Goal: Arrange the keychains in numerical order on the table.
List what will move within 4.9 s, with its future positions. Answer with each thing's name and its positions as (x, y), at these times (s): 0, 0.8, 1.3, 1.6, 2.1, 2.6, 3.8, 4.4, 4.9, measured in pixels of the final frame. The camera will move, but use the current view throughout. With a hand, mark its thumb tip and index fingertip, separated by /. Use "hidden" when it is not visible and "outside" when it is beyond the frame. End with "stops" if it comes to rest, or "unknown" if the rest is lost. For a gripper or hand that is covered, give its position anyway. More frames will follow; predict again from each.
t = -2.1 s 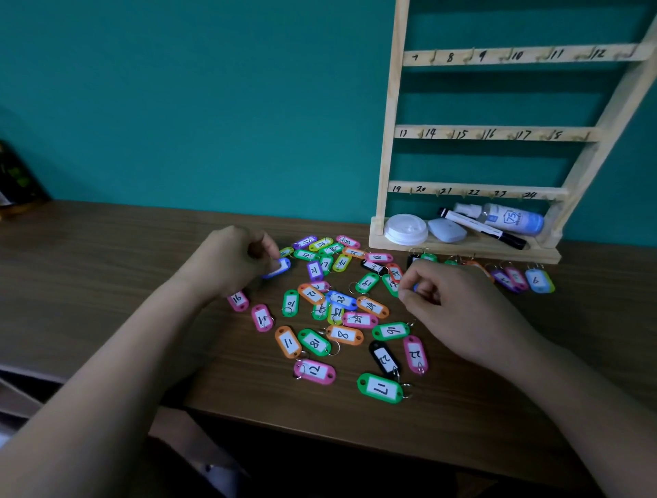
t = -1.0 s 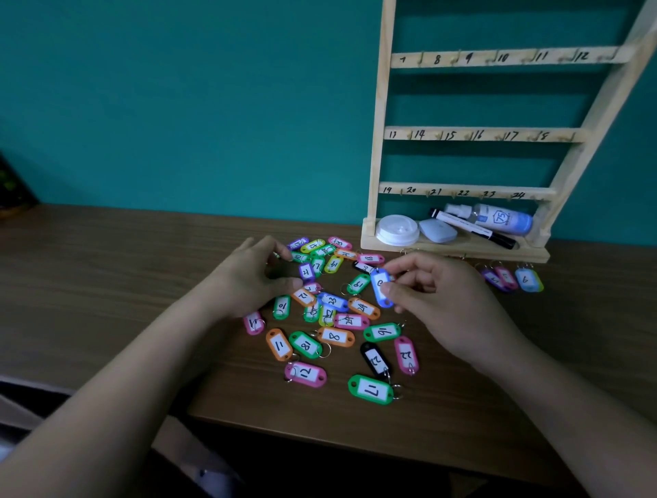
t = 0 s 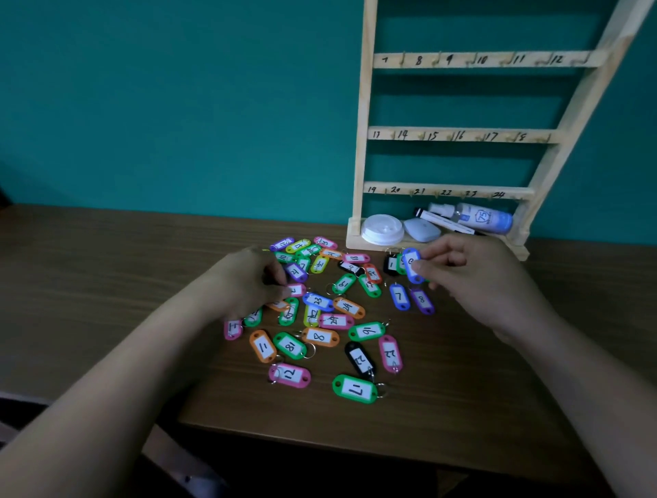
blue key tag 9: (413, 266) (452, 305) stops
pink key tag 7: (295, 291) (375, 283) (392, 284) (388, 277) (407, 283) (405, 294) hidden hidden hidden
left hand: (289, 290)/(283, 285) (366, 281)/(360, 278) (382, 281)/(370, 280) (387, 285)/(370, 277) (322, 251)/(320, 255) (317, 251)/(326, 233) (268, 261)/(288, 242) (267, 278)/(283, 259) (316, 293)/(312, 263)
right hand: (414, 266)/(418, 260) (439, 293)/(454, 293) (425, 268)/(433, 287) (396, 277)/(393, 285) (411, 277)/(412, 277) (405, 286)/(407, 283) (383, 298)/(374, 297) (377, 303)/(347, 297) (360, 315)/(343, 307)

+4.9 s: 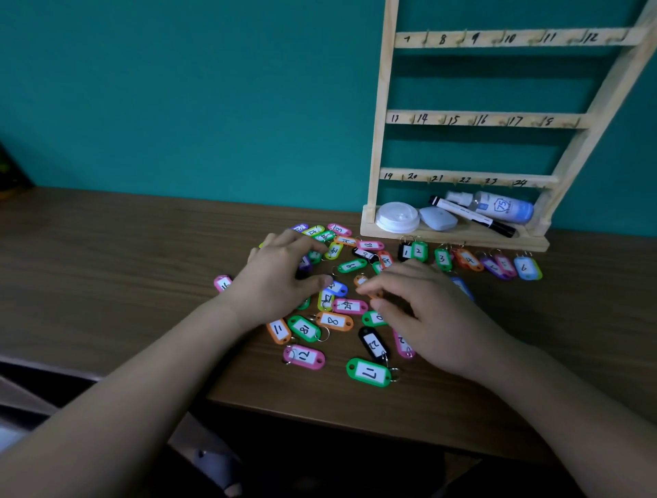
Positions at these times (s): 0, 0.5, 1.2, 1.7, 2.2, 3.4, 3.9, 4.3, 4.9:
orange key tag 8: (335, 321) (334, 321) (375, 275) (425, 268) (443, 286) hidden hidden hidden hidden
left hand: (329, 279)/(325, 249) (297, 249)/(298, 244) (368, 262)/(362, 251) (407, 262)/(408, 258) (379, 251)/(387, 263) (251, 274)/(262, 265) (228, 291)/(238, 276) (268, 292)/(268, 276) (279, 289)/(267, 281)
right hand: (374, 300)/(357, 292) (333, 325)/(340, 312) (374, 276)/(384, 275) (431, 266)/(432, 260) (445, 276)/(449, 266) (359, 314)/(357, 313) (359, 315)/(357, 313) (356, 316)/(354, 315) (362, 313)/(360, 314)

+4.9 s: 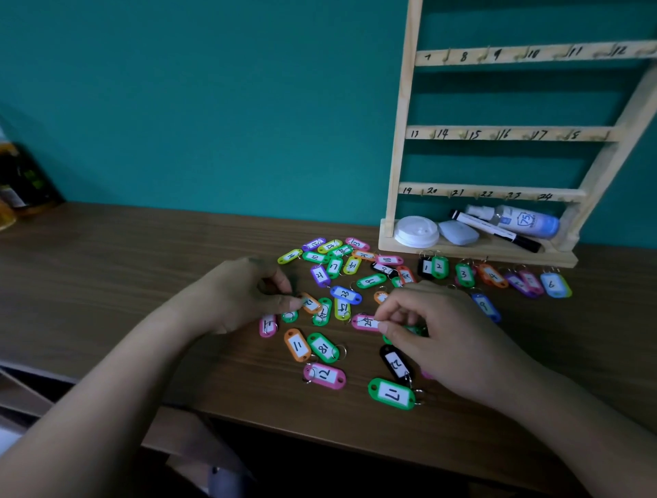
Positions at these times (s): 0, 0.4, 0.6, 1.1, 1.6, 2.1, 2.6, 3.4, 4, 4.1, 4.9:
green key tag 10: (291, 312) (284, 309) (281, 307) (354, 302) (379, 310) (400, 300) (409, 300) (451, 283) (449, 290) (448, 291) (480, 275)
green key tag 10: (314, 257) (314, 257) (314, 257) (314, 257) (314, 257) (314, 257) (313, 257) (390, 265) (438, 286) (440, 287) (477, 272)
left hand: (298, 304)/(287, 296) (289, 307)/(291, 295) (291, 307)/(282, 297) (358, 293)/(341, 290) (384, 312)/(367, 315) (311, 250)/(311, 246) (315, 258)/(314, 250) (387, 266)/(399, 263) (434, 288)/(424, 260) (435, 285)/(423, 257) (437, 293)/(427, 262)
right hand: (384, 331)/(382, 332) (384, 331)/(382, 334) (383, 330)/(381, 333) (360, 323)/(364, 340) (389, 309)/(387, 313) (406, 295)/(408, 301) (412, 291)/(410, 296) (455, 275)/(453, 278) (450, 284)/(450, 285) (451, 284)/(448, 284) (486, 273)/(482, 263)

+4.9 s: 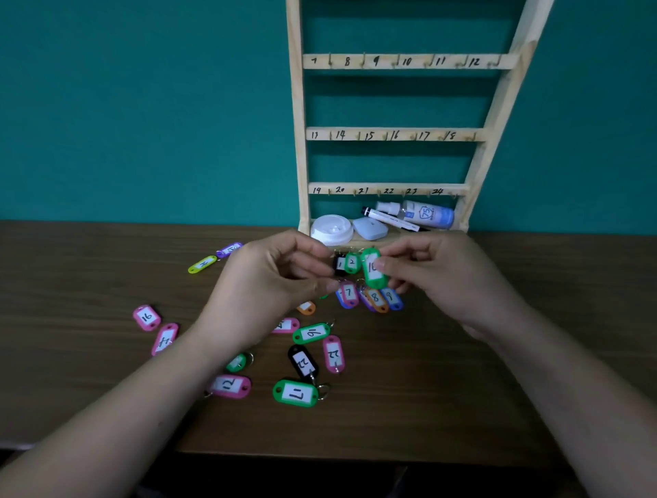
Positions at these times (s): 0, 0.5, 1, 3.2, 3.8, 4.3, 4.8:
green key tag 10: (374, 268) (415, 293) stops
green key tag 10: (372, 266) (415, 291) stops
orange key tag 11: (192, 363) (192, 363) (192, 363) (192, 363) (199, 347) (206, 332) (258, 305)
left hand: (335, 289)/(325, 260) (324, 307)/(323, 285) (299, 288)/(299, 278) (198, 345)/(201, 333) unknown
right hand: (382, 265)/(378, 256) (417, 284)/(416, 283) (414, 273)/(414, 272) (291, 317)/(288, 324) (283, 326)/(282, 332) (264, 329)/(271, 336) (277, 314)/(280, 313)

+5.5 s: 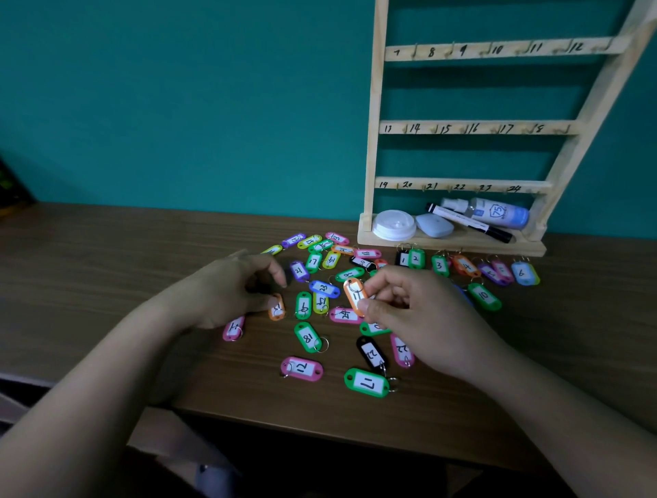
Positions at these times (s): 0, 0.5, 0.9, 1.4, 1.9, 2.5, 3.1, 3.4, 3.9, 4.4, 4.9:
orange key tag 11: (357, 297) (362, 292) (383, 283) (488, 270) (514, 296) hidden hidden hidden (509, 300) stops
green key tag 9: (303, 305) (300, 305) (308, 300) (393, 288) (430, 301) (439, 304) (461, 294) stops
orange key tag 12: (276, 306) hidden hidden hidden (290, 304) stops
left hand: (277, 297)/(287, 282) (292, 307)/(312, 297) (302, 299)/(299, 293) (381, 285)/(385, 279) (419, 300)/(428, 281) (431, 295)/(428, 286) (401, 287)/(402, 286) (377, 283)/(377, 283) (322, 288)/(321, 283) (257, 290)/(255, 279) (227, 303)/(236, 293)
right hand: (359, 301)/(362, 302) (368, 300)/(369, 300) (389, 286)/(389, 293) (492, 272)/(491, 265) (516, 295)/(518, 292) (447, 302)/(447, 303) (467, 283)/(463, 285) (459, 283)/(457, 283) (389, 318)/(387, 317) (362, 350)/(361, 333) (362, 384)/(353, 354)

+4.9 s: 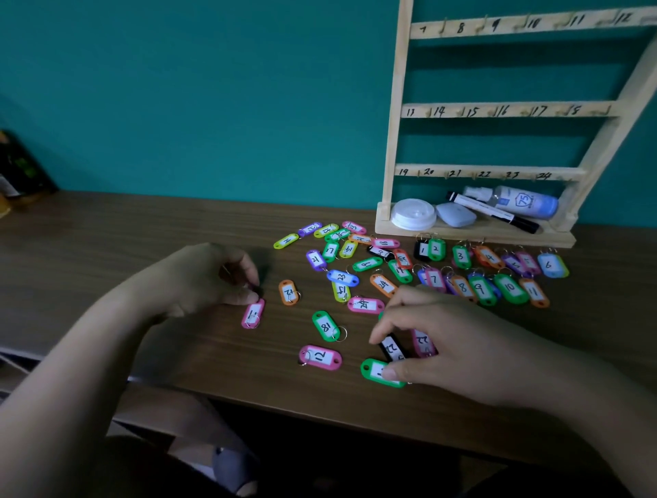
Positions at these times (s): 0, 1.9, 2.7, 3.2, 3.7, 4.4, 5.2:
pink key tag 11: (253, 312) (301, 315) (386, 303) (401, 291) (476, 263) (545, 286) hidden
orange key tag 12: (288, 293) (288, 293) (288, 293) (328, 278) (368, 263) (439, 320) (490, 317)
green key tag 17: (383, 373) (361, 362) stops
black key tag 23: (392, 348) (360, 339) (360, 339) (360, 339) (360, 339) (360, 339) hidden
left hand: (244, 291)/(253, 281) (288, 321)/(287, 308) (322, 270)/(330, 262) (322, 299)/(318, 291) (372, 267)/(348, 267) (438, 304)/(426, 298) (467, 288)/(453, 287)
right hand: (382, 374)/(372, 343) (379, 333)/(377, 333) (393, 303)/(397, 303) (409, 291)/(406, 286) (481, 276)/(480, 259) (541, 281)/(553, 279) (466, 301)/(464, 302)

